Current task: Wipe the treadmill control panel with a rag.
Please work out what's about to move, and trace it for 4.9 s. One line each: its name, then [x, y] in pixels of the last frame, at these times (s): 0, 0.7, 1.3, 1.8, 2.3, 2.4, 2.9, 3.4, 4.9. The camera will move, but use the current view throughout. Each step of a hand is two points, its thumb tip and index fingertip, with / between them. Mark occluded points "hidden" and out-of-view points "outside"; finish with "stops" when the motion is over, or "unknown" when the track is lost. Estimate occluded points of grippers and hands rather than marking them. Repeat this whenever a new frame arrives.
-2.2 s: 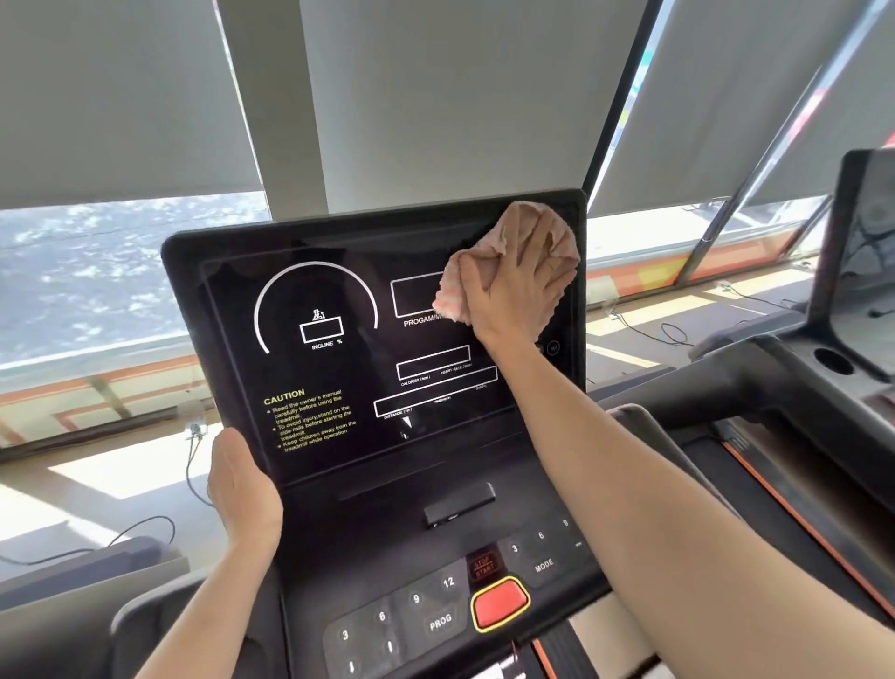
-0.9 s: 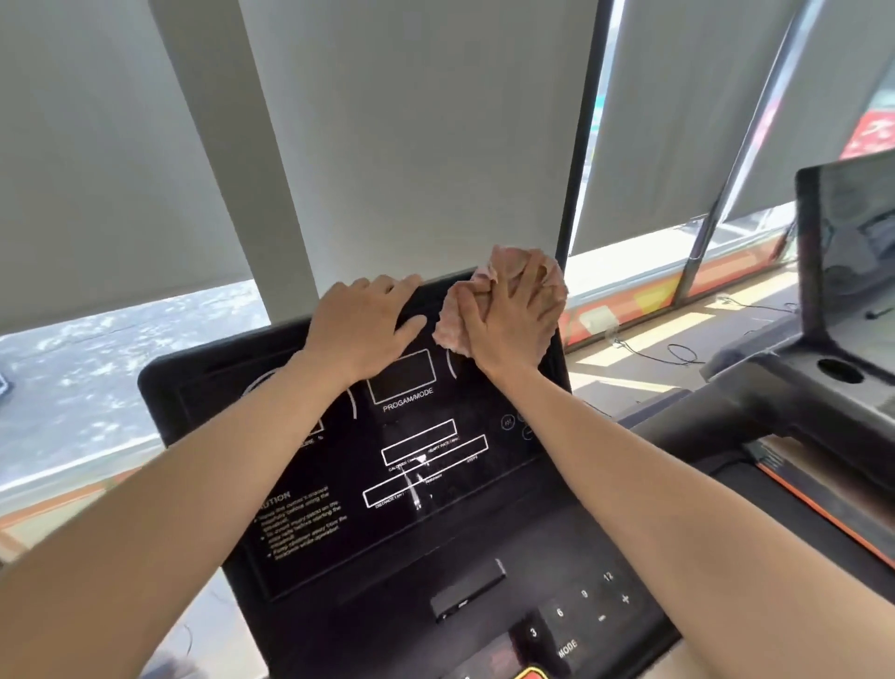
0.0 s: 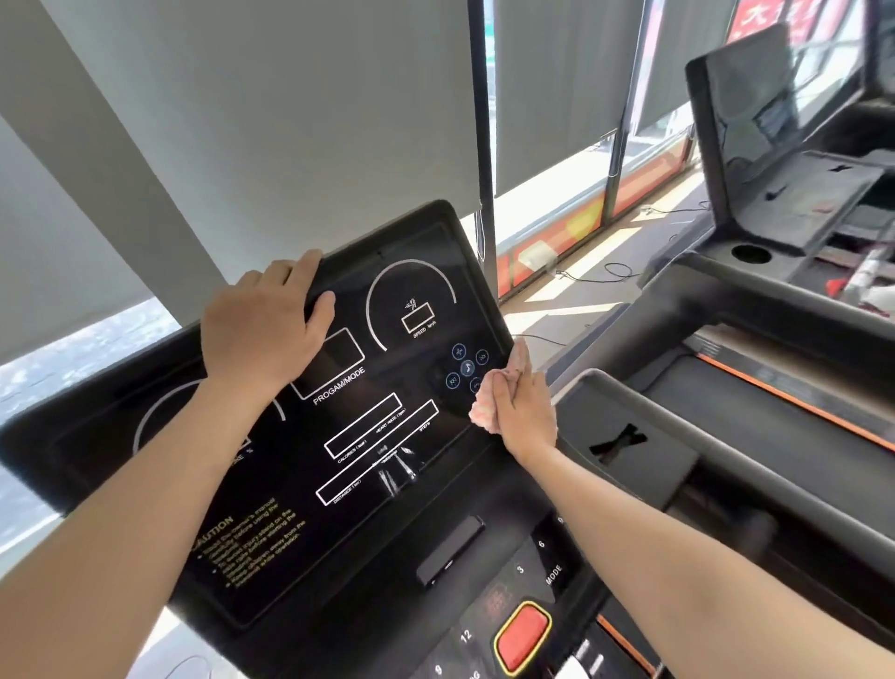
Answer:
pink rag: [498, 395] [510, 437] [480, 458] [448, 483] [353, 586] [338, 617] [354, 656] [478, 523] [553, 560]
left hand: [322, 293]/[306, 254] [327, 330]/[311, 271] [385, 602]/[372, 557] [381, 661]/[362, 602] outside outside outside outside outside
right hand: [499, 369]/[518, 370] [485, 450]/[504, 401] [459, 501]/[444, 447] [431, 533]/[401, 490] [349, 646]/[304, 608] outside/[286, 644] outside/[321, 662] [498, 535]/[459, 516] [540, 606]/[516, 553]

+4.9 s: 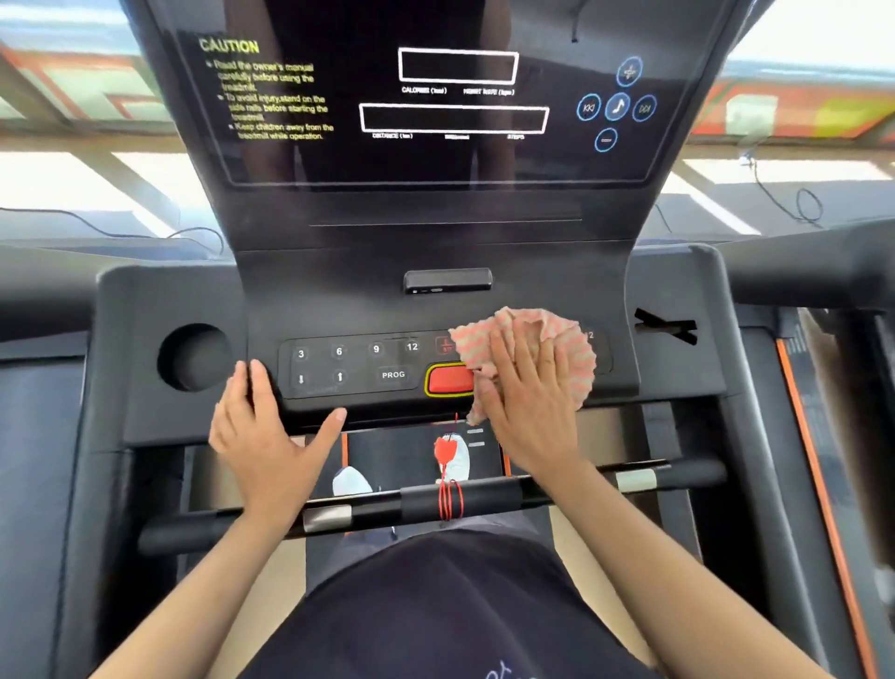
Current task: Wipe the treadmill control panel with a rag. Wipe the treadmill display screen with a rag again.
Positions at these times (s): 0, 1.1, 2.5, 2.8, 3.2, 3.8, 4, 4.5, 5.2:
pink rag: [526, 357] [281, 370] [642, 400] [642, 498] [668, 676] outside outside outside outside
left hand: [335, 408]/[254, 370] [240, 453]/[203, 404] [535, 499]/[545, 474] [642, 511]/[628, 470] [667, 627]/[676, 643] outside outside outside outside
right hand: [487, 375]/[500, 329] [254, 418]/[230, 372] [631, 422]/[623, 388] [636, 512]/[639, 481] [691, 672]/[690, 645] outside outside outside outside

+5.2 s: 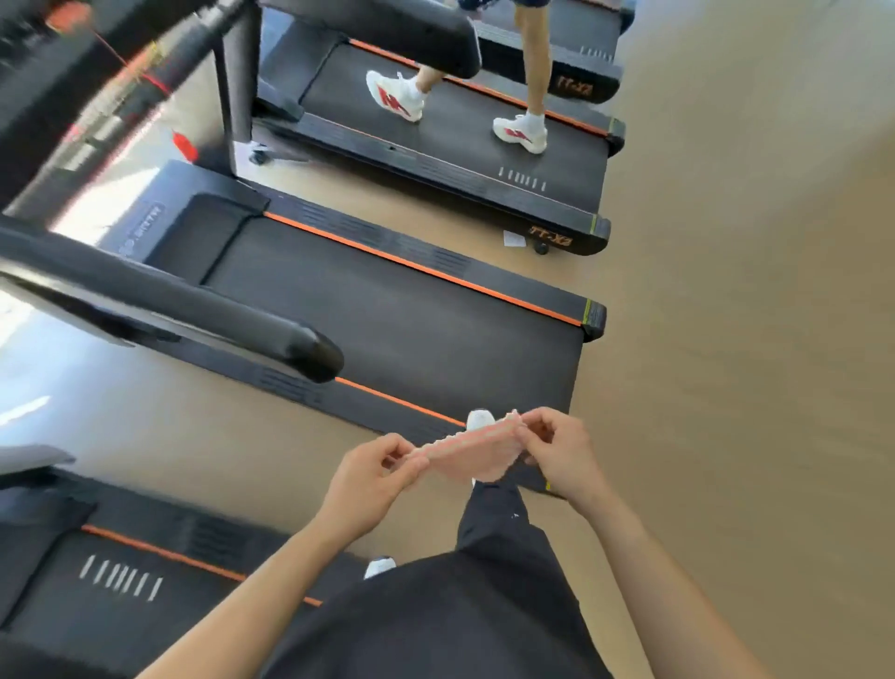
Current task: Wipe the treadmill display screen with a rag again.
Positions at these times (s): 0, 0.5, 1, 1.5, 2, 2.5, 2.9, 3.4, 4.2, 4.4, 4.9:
pink rag: [473, 449] [437, 238] [264, 111] [8, 15] outside outside outside outside outside outside outside
left hand: [422, 460]/[416, 469] [410, 242]/[412, 240] [235, 104]/[237, 113] outside outside outside outside outside outside outside outside
right hand: [517, 431]/[513, 431] [465, 227]/[464, 226] [286, 101]/[277, 93] outside outside outside outside outside outside outside outside

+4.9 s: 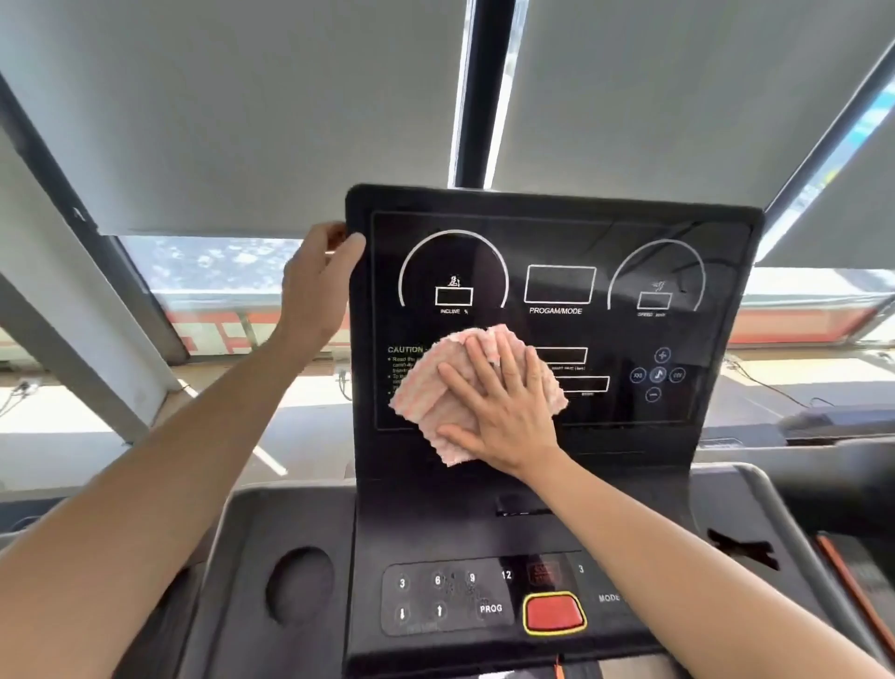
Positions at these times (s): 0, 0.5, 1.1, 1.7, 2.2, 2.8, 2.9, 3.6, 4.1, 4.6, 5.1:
pink rag: [475, 392] [484, 374] [538, 237] [571, 261] [564, 399] [606, 312] [613, 291] [635, 240] [636, 337] [627, 387] [699, 253]
left hand: [354, 239]/[359, 230] [363, 185]/[367, 195] [362, 181]/[370, 182] [504, 201]/[485, 192] [502, 202]/[479, 189] [501, 205]/[477, 190] [501, 205]/[479, 191] [507, 203]/[486, 199] [598, 210]/[594, 185] [590, 217]/[583, 188] [595, 220]/[582, 193]
right hand: [443, 421]/[448, 357] [451, 395]/[457, 334] [502, 219]/[529, 173] [534, 281]/[558, 222] [521, 408]/[558, 356] [556, 313]/[606, 255] [564, 292]/[615, 233] [599, 226]/[635, 178] [601, 330]/[654, 293] [602, 371]/[662, 355] [675, 232]/[736, 208]

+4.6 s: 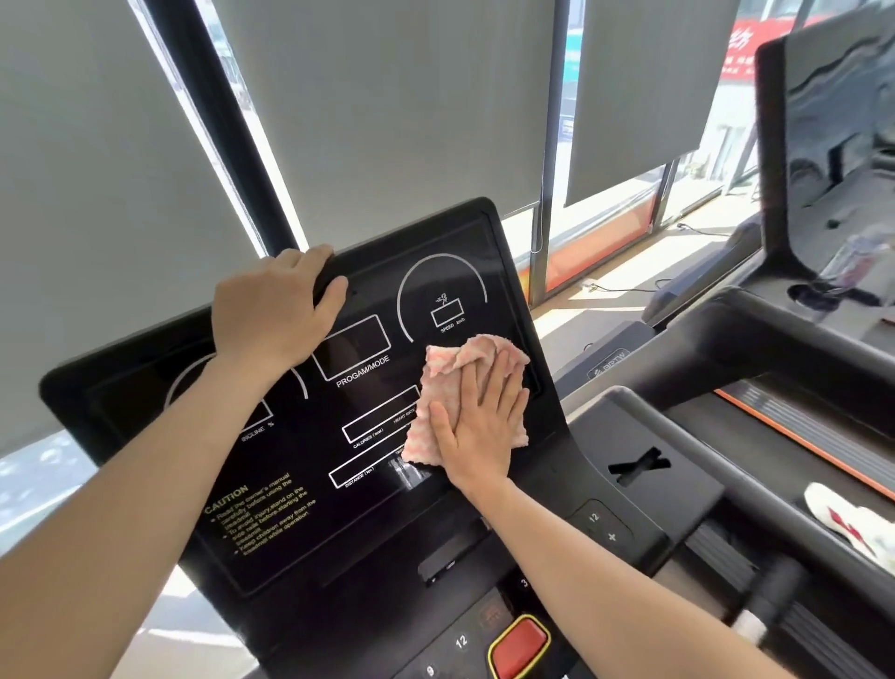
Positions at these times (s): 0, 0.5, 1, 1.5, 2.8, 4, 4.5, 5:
pink rag: [468, 399] [459, 255] [480, 263] [535, 405] [508, 469] [328, 641] [409, 573] [519, 498]
left hand: [338, 276]/[323, 249] [342, 278]/[325, 254] [342, 275]/[323, 260] [335, 272]/[312, 254] outside/[247, 647] outside outside outside
right hand: [440, 397]/[482, 354] [427, 249]/[466, 205] [479, 251]/[505, 227] [530, 393]/[545, 359] [506, 500]/[469, 461] outside [425, 623]/[384, 600] [534, 530]/[500, 507]

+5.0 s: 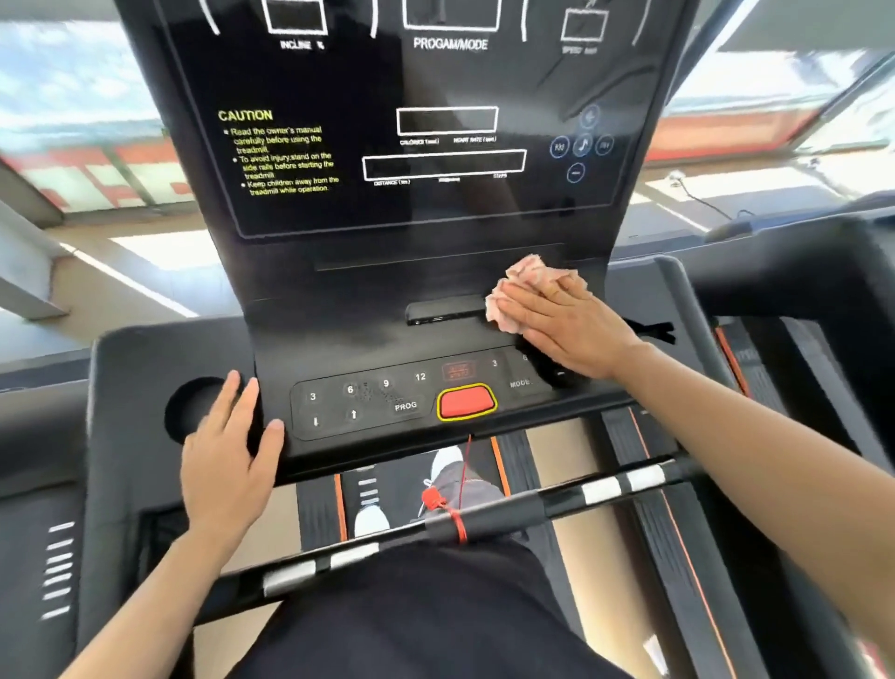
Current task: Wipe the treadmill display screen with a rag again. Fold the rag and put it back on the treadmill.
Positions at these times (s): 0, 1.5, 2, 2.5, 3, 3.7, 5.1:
pink rag: [529, 294] [533, 353] [446, 367] [346, 377] [288, 407] [314, 453] [435, 434]
left hand: [274, 421]/[253, 388] [283, 427]/[248, 389] [283, 427]/[248, 388] [267, 429]/[253, 388] [234, 445]/[245, 423] [199, 433]/[218, 452] [420, 446]/[434, 436]
right hand: [528, 326]/[505, 295] [509, 380]/[514, 338] [425, 400]/[431, 357] [324, 418]/[327, 366] [274, 473]/[257, 412] [350, 438]/[354, 445] [468, 532]/[454, 520]

